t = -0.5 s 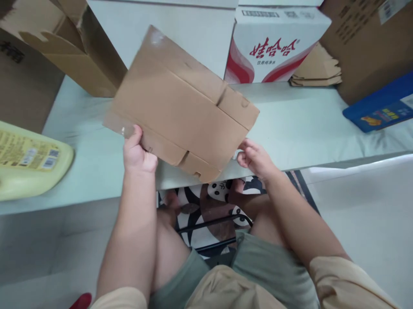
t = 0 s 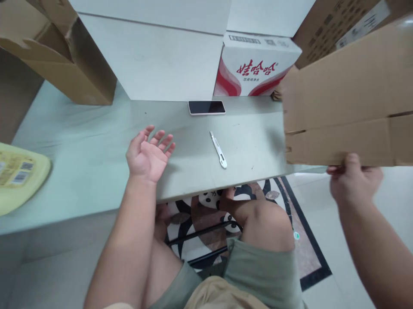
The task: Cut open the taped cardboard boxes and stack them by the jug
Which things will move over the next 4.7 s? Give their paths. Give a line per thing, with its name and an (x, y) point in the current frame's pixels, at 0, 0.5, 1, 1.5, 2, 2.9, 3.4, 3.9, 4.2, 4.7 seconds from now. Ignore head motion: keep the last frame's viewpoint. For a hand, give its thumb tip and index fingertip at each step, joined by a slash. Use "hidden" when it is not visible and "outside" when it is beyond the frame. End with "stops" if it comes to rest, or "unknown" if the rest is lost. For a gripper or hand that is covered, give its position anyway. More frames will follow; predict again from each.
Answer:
flattened brown cardboard box: (352, 107) (294, 85) stops
brown cardboard box with taped bottom: (68, 60) (68, 60) (68, 60) (71, 70) (136, 157) (194, 160) (170, 125) (189, 116) (201, 134) (179, 144)
left hand: (145, 131)/(151, 131) (143, 123)/(154, 128) (105, 142)/(117, 143) (85, 152)/(105, 152) (12, 160)/(42, 154) (157, 142)/(155, 132) (133, 140)/(141, 139) (163, 142)/(180, 150) (173, 149)/(184, 164) (170, 166)/(168, 147)
right hand: (347, 150)/(349, 162) (287, 122)/(291, 125) (208, 132)/(206, 129) (81, 85)/(67, 80) (173, 142)/(190, 145) (234, 165)/(226, 153) (219, 172)/(203, 156) (217, 171)/(215, 144) (231, 163)/(227, 144) (206, 176)/(203, 160)

